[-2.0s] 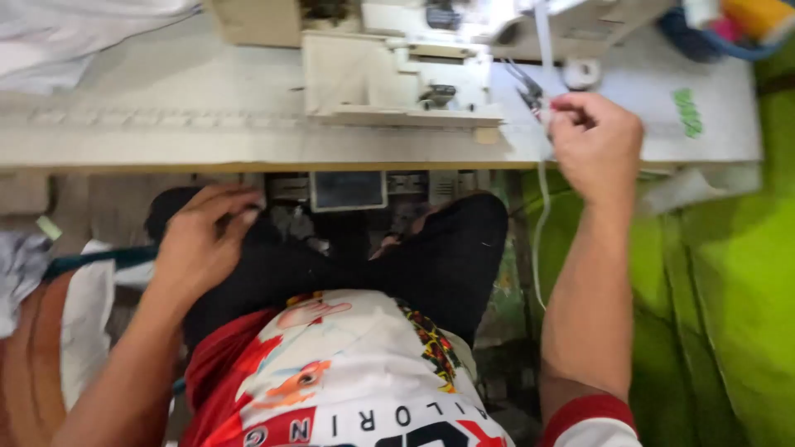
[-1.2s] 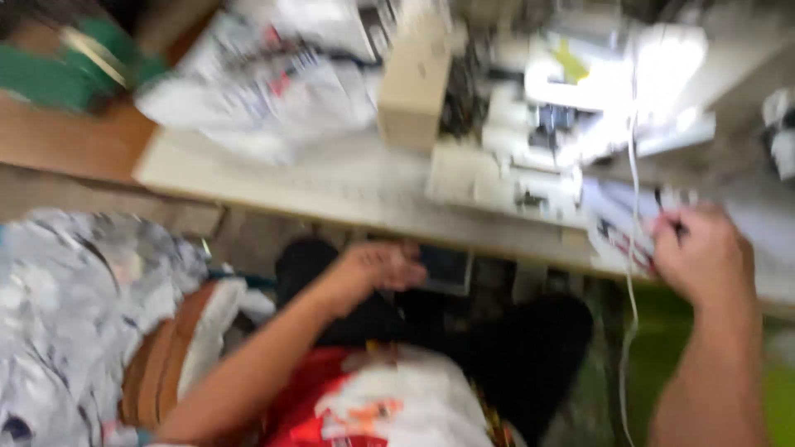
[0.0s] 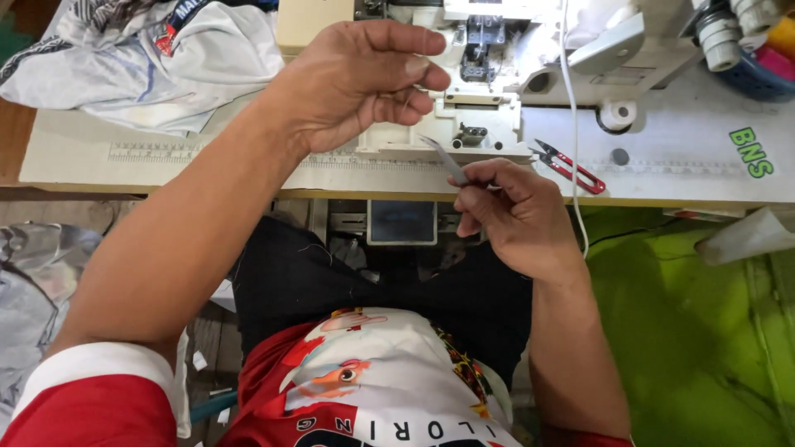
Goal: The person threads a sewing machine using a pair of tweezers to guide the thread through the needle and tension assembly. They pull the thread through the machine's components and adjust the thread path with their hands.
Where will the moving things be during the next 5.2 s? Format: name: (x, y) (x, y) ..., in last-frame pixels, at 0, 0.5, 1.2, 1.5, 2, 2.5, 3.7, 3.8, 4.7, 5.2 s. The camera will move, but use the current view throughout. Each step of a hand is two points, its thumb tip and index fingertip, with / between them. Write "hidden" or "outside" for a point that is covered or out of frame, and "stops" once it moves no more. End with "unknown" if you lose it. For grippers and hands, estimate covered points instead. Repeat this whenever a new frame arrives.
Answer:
metal tweezers: (452, 168) (455, 165) (466, 169) (468, 167) (472, 167) (509, 89) (489, 92) (492, 93) (491, 93) (484, 90)
thin white thread: (420, 87) (451, 78) (456, 76) (460, 75) hidden hidden hidden hidden hidden hidden
left hand: (428, 70)/(439, 51) (469, 57)/(477, 42) (477, 51)/(481, 40) (478, 51)/(485, 41) (486, 93)/(489, 83) (342, 127)/(352, 123) (345, 135)/(353, 124) stops
right hand: (464, 192)/(457, 184) (465, 189)/(463, 182) (476, 190)/(476, 184) (476, 187)/(476, 181) (482, 193)/(482, 178) (522, 108)/(512, 139) (501, 82)/(501, 106) (503, 83)/(503, 110) (500, 83)/(498, 103) (488, 75)/(485, 98)

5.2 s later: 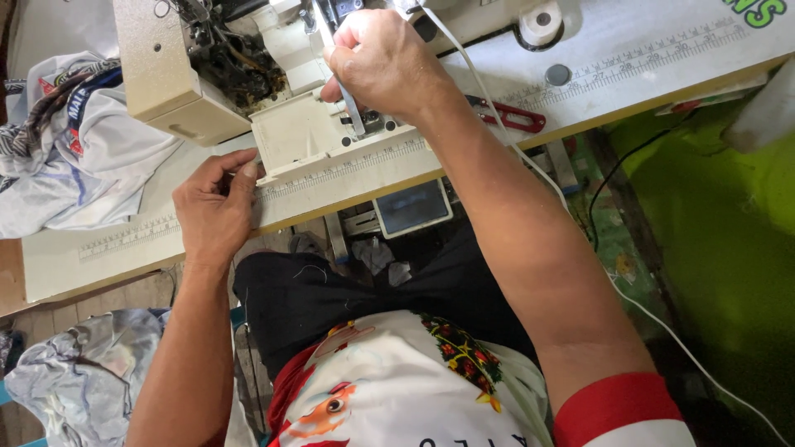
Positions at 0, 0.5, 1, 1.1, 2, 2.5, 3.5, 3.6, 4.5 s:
metal tweezers: (338, 72) (340, 73) (337, 59) (333, 56) (329, 40) (342, 36) (338, 28) (336, 28) (355, 67)
left hand: (249, 167)/(255, 154) (249, 170)/(255, 155) (247, 169)/(255, 154) (241, 162)/(248, 149) (250, 142)/(257, 127) (267, 79)/(279, 64) (268, 88)/(283, 77) (269, 88)/(283, 78) (314, 55)/(318, 3)
right hand: (337, 53)/(342, 81) (349, 59)/(359, 90) (342, 60)/(339, 83) (343, 64)/(340, 86) (347, 48)/(342, 79) (369, 48)/(373, 85) (356, 42)/(359, 57) (354, 42)/(357, 58) (370, 79)/(357, 82)

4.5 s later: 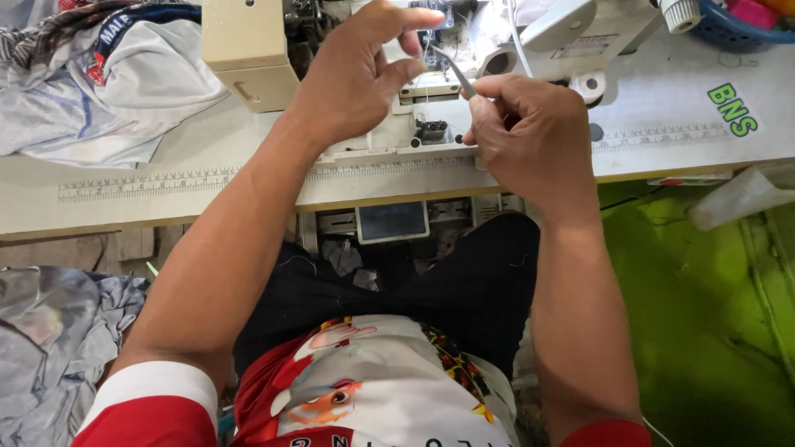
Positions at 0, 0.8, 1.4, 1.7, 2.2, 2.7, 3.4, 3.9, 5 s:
metal tweezers: (466, 84) (495, 96) (505, 97) (506, 105) (504, 89) (506, 12) (452, 74) (488, 49) (475, 117)
thin white thread: (426, 84) (423, 91) hidden hidden hidden hidden hidden (430, 64) (458, 49)
left hand: (418, 62)/(442, 19) (312, 203)/(339, 199) (391, 85)/(429, 89) (423, 78)/(408, 93) (392, 88)/(399, 97) (362, 47)/(364, 65) (433, 77)/(420, 87) (425, 50)/(419, 67) (451, 46)/(446, 62)
right hand: (479, 99)/(460, 98) (516, 105)/(498, 95) (518, 110)/(511, 101) (518, 118)/(510, 109) (458, 132)/(456, 86) (473, 15)/(476, 26) (420, 86)/(465, 114) (495, 70)/(468, 67) (471, 98)/(458, 117)

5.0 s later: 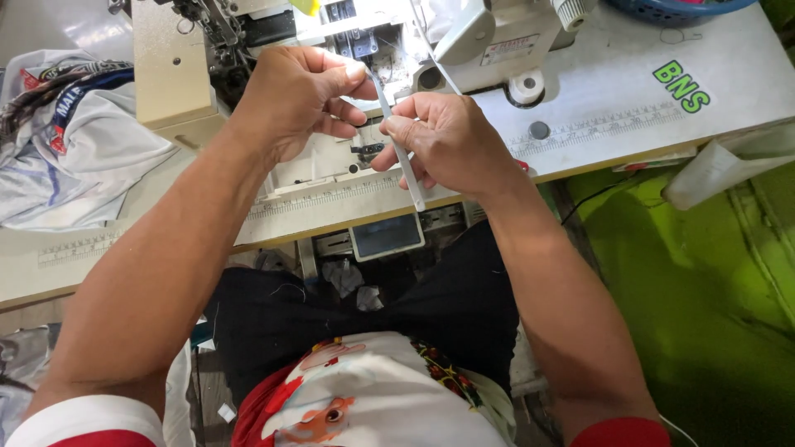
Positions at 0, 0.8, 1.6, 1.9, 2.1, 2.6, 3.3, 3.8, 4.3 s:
metal tweezers: (396, 139) (376, 107) stops
left hand: (368, 73)/(367, 89) (306, 95)/(308, 88) (315, 98)/(321, 94) stops
right hand: (386, 122)/(381, 141) (367, 89)/(362, 104) (370, 82)/(358, 97) stops

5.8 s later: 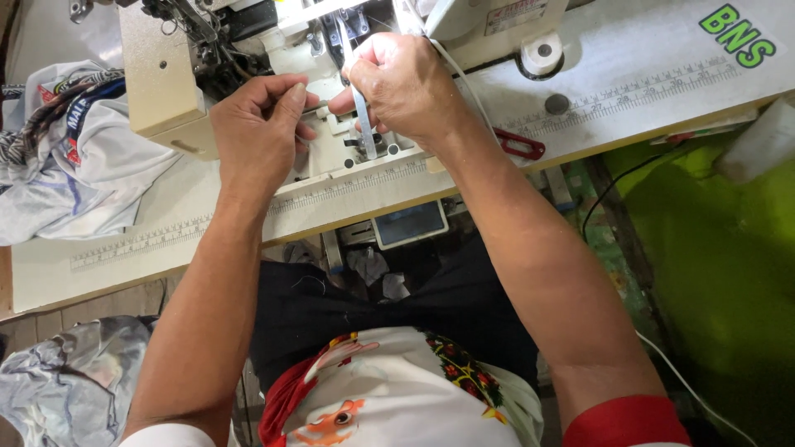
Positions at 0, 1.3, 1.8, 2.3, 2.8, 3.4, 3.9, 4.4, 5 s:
metal tweezers: (358, 96) (351, 106) (340, 102) (342, 112) (327, 148) (387, 263) (365, 106) (364, 24) (389, 60)
thin white thread: hidden hidden hidden hidden hidden (165, 203) (191, 208) (211, 196) (233, 182)
left hand: (302, 87)/(310, 84) (301, 90)/(311, 87) (299, 90)/(309, 87) (285, 84)/(293, 78) (280, 106)/(285, 112) (50, 251)/(55, 247) (52, 300)/(73, 292) (156, 243)/(162, 252) (188, 231)/(197, 231)
right hand: (353, 67)/(348, 86) (342, 79)/(356, 102) (338, 79)/(347, 100) (340, 90)/(350, 121) (333, 164)/(342, 184) (380, 261)/(375, 263) (364, 94)/(334, 77) (362, 44)/(398, 49) (380, 63)/(386, 73)

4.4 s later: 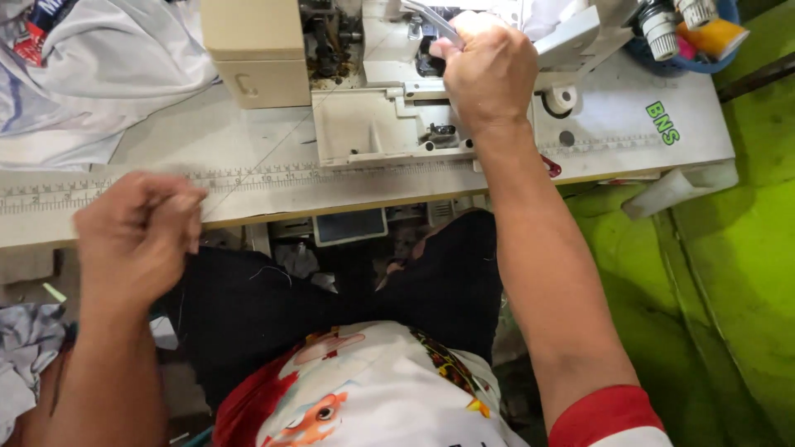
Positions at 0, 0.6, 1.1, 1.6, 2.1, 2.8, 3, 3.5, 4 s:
metal tweezers: (441, 25) (480, 65) (459, 101) (483, 67) (466, 37) (459, 41) (472, 61) (374, 270) (356, 229)
left hand: (190, 190)/(203, 203) (210, 184)/(219, 186) (204, 195)/(215, 197) (209, 197)/(213, 198) (203, 197)/(212, 200) (206, 194)/(212, 198) (210, 190)/(216, 196) (181, 173)/(190, 182) (191, 154)/(200, 162)
right hand: (434, 41)/(463, 57) (474, 65)/(468, 75) (486, 93)/(439, 94) (468, 69)/(455, 54) (450, 47)/(445, 68) (450, 38)/(460, 65) (449, 70)/(459, 46) (365, 246)/(364, 243) (351, 232)/(346, 217)

